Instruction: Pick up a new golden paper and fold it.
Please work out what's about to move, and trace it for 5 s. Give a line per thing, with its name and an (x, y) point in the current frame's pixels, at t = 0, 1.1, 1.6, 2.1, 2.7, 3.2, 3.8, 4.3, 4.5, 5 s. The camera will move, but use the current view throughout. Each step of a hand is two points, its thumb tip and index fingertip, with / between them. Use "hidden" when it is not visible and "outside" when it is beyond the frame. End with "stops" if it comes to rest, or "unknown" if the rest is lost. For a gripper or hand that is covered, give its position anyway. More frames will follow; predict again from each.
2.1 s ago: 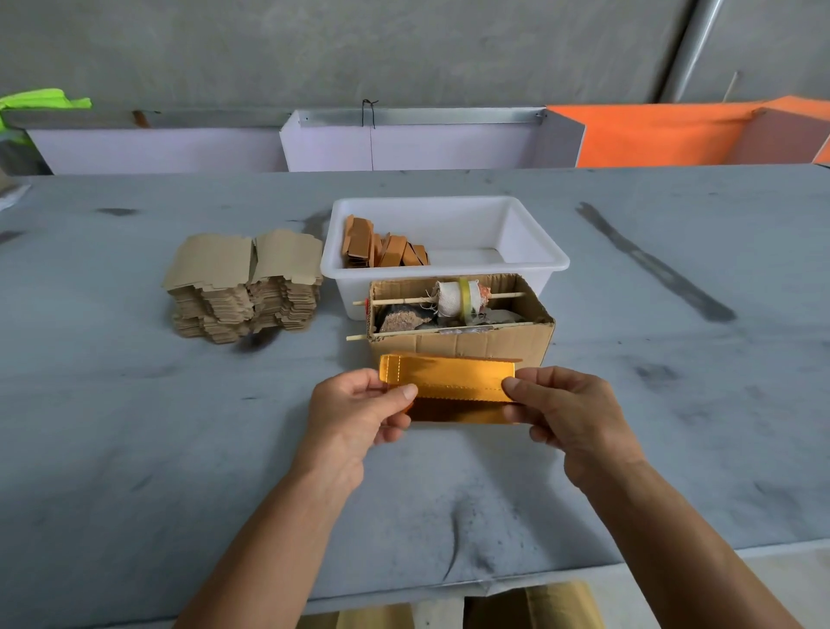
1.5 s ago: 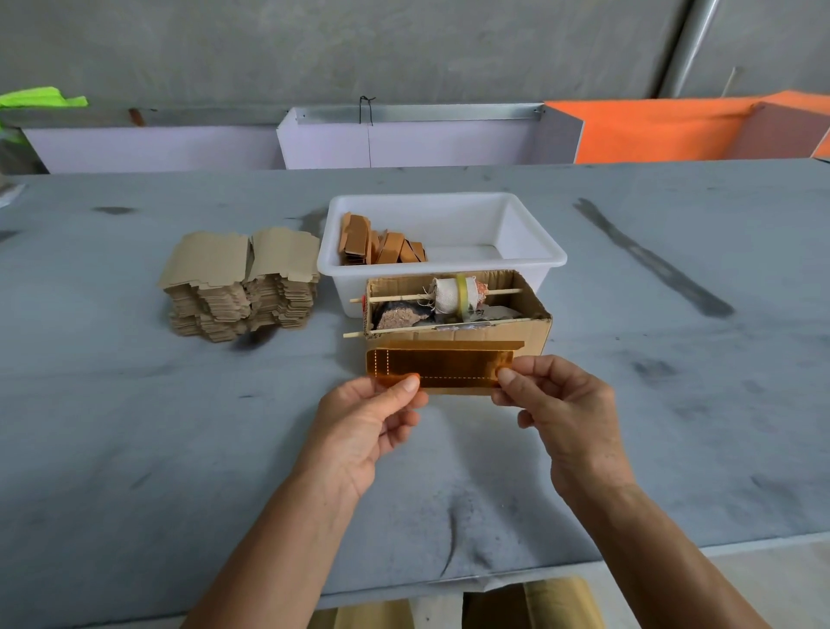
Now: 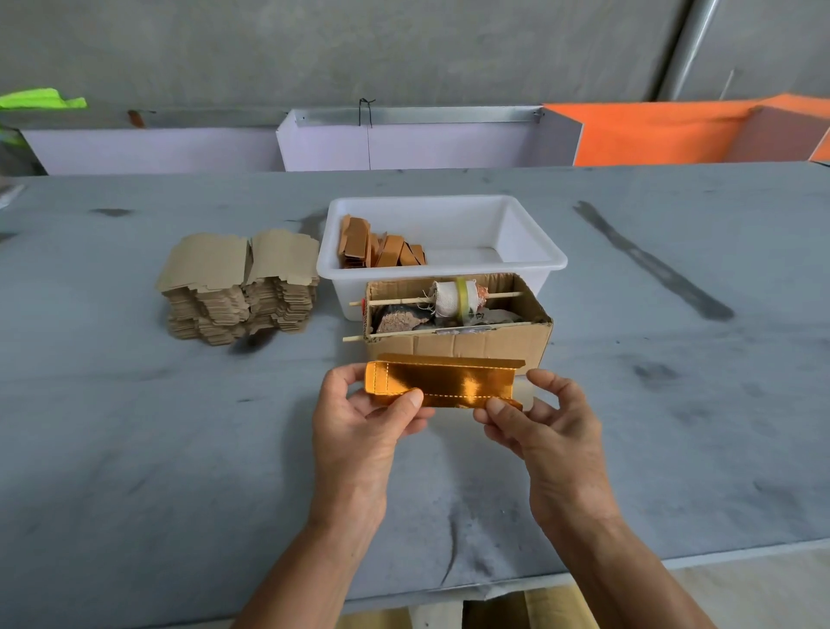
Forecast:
golden paper box blank: (444, 383) (448, 389) (461, 391) (461, 403) (455, 413) (467, 414) (463, 421) (456, 416) (451, 412) (447, 406)
left hand: (416, 392)/(382, 366) (419, 396)/(415, 385) (406, 402)/(409, 398) (439, 428)/(405, 366) (422, 416)/(417, 400) (433, 424)/(435, 411) (434, 429)/(427, 412) (458, 435)/(450, 429) (444, 420)/(439, 419) (436, 411)/(437, 413)
right hand: (490, 399)/(523, 365) (469, 412)/(479, 407) (518, 392)/(521, 369) (504, 431)/(522, 406) (486, 456)/(495, 409) (499, 426)/(514, 379) (487, 433)/(497, 412) (465, 430)/(480, 417) (470, 431)/(475, 416) (479, 416)/(478, 415)

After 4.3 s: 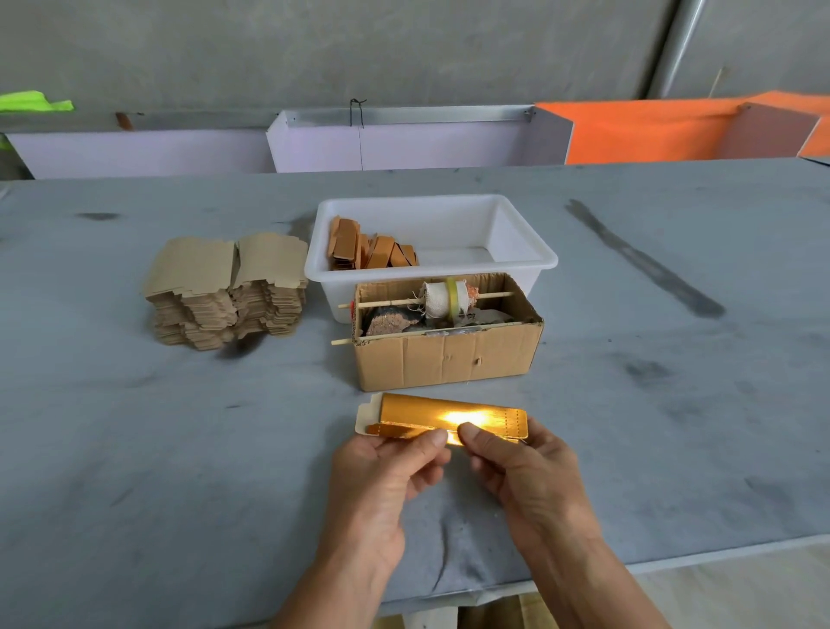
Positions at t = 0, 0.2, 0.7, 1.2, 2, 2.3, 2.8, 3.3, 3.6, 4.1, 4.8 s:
golden paper box blank: (446, 419) (441, 415) (437, 409) (410, 401) (419, 398) (419, 398) (421, 400) (430, 376) (433, 366) stops
left hand: (448, 438)/(440, 433) (434, 423)/(429, 422) (426, 414)/(427, 416) (408, 408)/(403, 402) (418, 407)/(410, 408) (417, 407)/(410, 407) (419, 407)/(417, 413) (429, 381)/(424, 385) (433, 372)/(429, 375) (430, 366)/(421, 363) (430, 364)/(416, 366)
right hand: (455, 433)/(471, 420) (460, 434)/(466, 418) (470, 419)/(469, 417) (491, 363)/(490, 360) (451, 316)/(473, 297) (450, 316)/(473, 297) (452, 320)/(472, 294) (463, 317)/(468, 305) (468, 318)/(469, 301) (469, 328)/(478, 308) (457, 342)/(477, 336)

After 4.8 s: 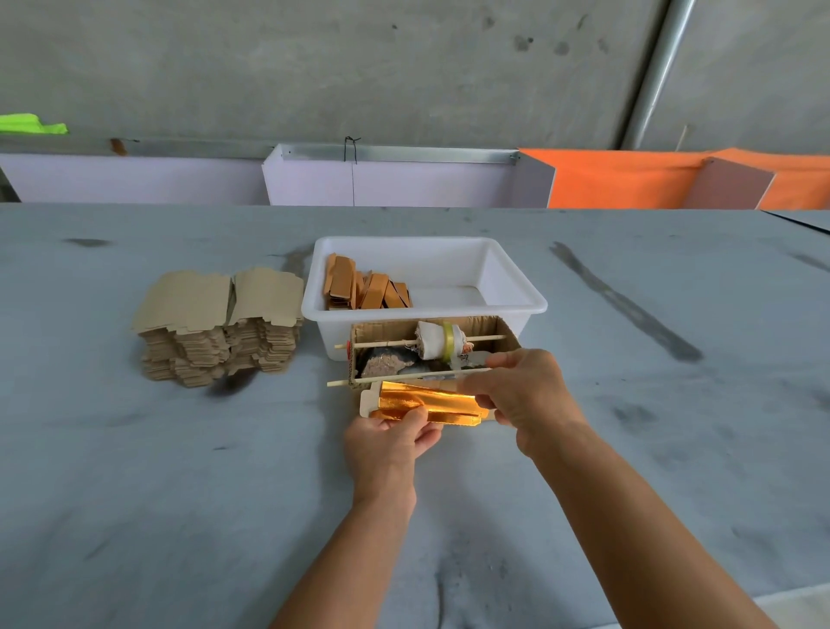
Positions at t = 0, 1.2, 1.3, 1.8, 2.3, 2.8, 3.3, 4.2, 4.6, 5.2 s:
golden paper box blank: (428, 403) (432, 416) (432, 422) (426, 435) (421, 439) (421, 442) (414, 448) (420, 451) (429, 441) (427, 441)
left hand: (424, 407)/(410, 408) (437, 428)/(435, 427) (435, 433)/(435, 429) (432, 446)/(429, 441) (428, 449)/(424, 450) (428, 452)/(422, 450) (426, 457)/(423, 453) (436, 461)/(417, 449) (432, 441)/(409, 432) (433, 443)/(414, 434)
right hand: (453, 388)/(474, 383) (444, 453)/(461, 447) (443, 460)/(457, 452) (431, 465)/(434, 451) (429, 470)/(431, 449) (427, 473)/(426, 450) (424, 480)/(420, 458) (430, 483)/(430, 459) (429, 472)/(477, 441) (435, 469)/(495, 412)

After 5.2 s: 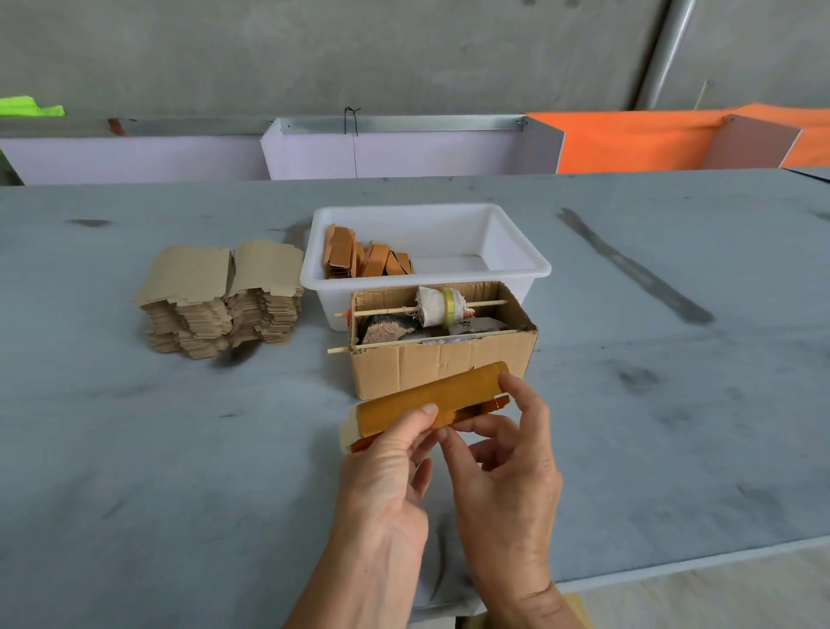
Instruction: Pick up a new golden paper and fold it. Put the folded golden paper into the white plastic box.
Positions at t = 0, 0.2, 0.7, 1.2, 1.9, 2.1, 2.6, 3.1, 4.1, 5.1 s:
golden paper box blank: (427, 403) (424, 410) (421, 405) (441, 399) (434, 405) (438, 407) (438, 401) (423, 372) (390, 235) (367, 257)
left hand: (432, 405)/(415, 398) (429, 411)/(404, 396) (428, 411)/(406, 401) (448, 426)/(441, 411) (447, 423)/(436, 409) (443, 412)/(424, 403) (401, 394)/(400, 399) (379, 387)/(372, 388) (352, 319)/(366, 317) (350, 314)/(365, 311)
right hand: (434, 429)/(493, 371) (436, 425)/(491, 372) (436, 426)/(475, 379) (444, 411)/(463, 418) (455, 414)/(468, 419) (457, 412)/(476, 424) (462, 403)/(477, 406) (426, 370)/(446, 365) (390, 231)/(403, 229) (372, 230)/(365, 242)

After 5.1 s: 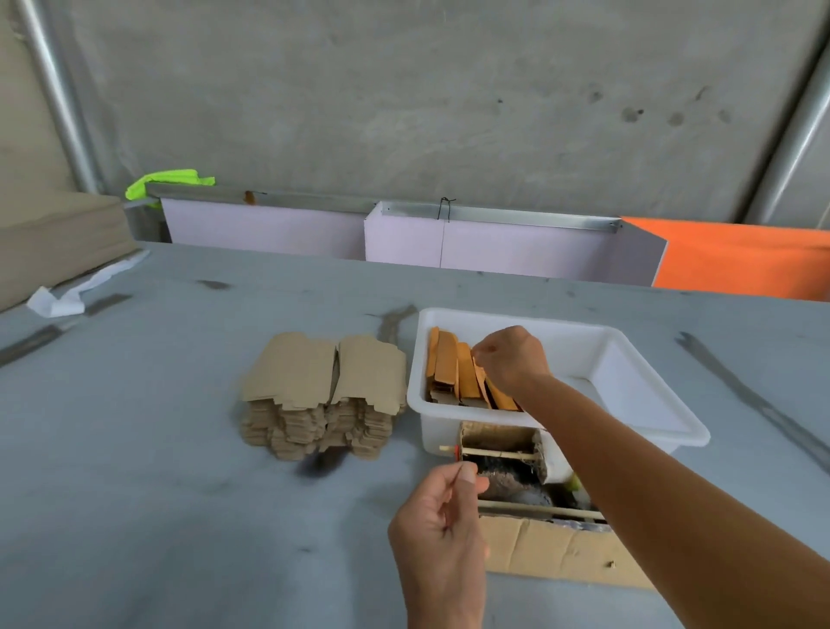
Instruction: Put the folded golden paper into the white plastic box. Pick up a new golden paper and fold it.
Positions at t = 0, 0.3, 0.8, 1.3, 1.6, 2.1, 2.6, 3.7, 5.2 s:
golden paper box blank: (370, 372) (370, 372) (370, 372) (362, 365) (364, 370) (426, 343) (533, 489) (553, 612) outside
left hand: (468, 466)/(488, 470) (459, 459)/(478, 465) (410, 463)/(421, 456) (384, 458)/(399, 454) (384, 461)/(398, 454) (382, 442)/(403, 447) (479, 500)/(475, 497) (503, 607)/(502, 624) outside
right hand: (485, 350)/(475, 359) (405, 354)/(401, 363) (369, 395)/(369, 383) (370, 383)/(374, 393) (394, 368)/(396, 379) (464, 363)/(465, 395) (603, 523)/(655, 592) outside outside

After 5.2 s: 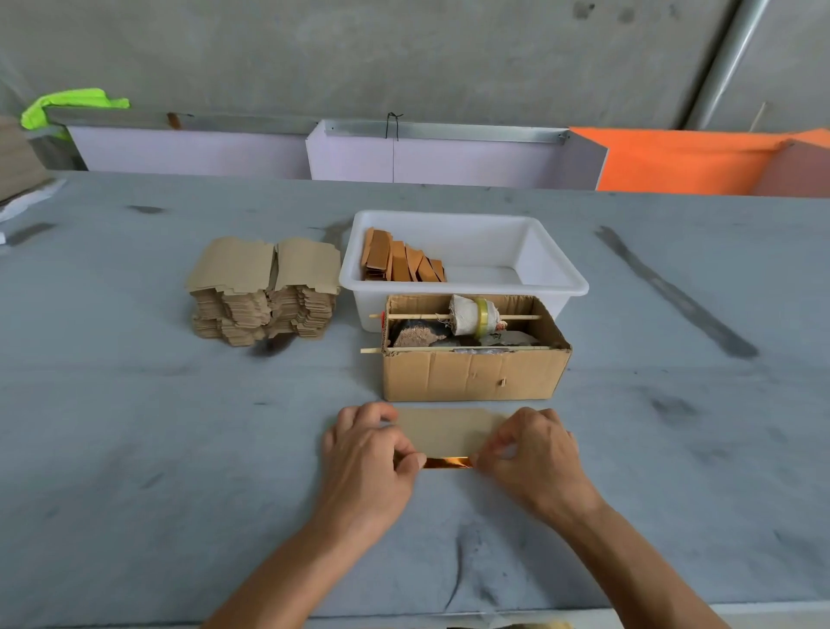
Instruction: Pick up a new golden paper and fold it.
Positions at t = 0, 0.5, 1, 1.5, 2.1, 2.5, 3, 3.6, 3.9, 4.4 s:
golden paper box blank: (446, 437) (447, 438) (446, 439) (450, 437) (444, 442) (443, 445) (447, 455) (447, 457) (452, 459) (463, 460)
left hand: (424, 447)/(416, 453) (421, 450)/(396, 464) (405, 447)/(389, 451) (413, 503)/(423, 494) (411, 423)/(410, 417) (425, 416)/(411, 399) (420, 439)/(426, 419) (412, 425)/(421, 428) (392, 466)/(401, 459) (425, 437)/(435, 425)
right hand: (479, 439)/(477, 448) (471, 450)/(503, 437) (492, 454)/(493, 452) (497, 475)/(481, 485) (476, 412)/(477, 405) (474, 412)/(473, 415) (473, 424)/(462, 407) (487, 435)/(482, 437) (500, 446)/(495, 449) (511, 488)/(487, 477)

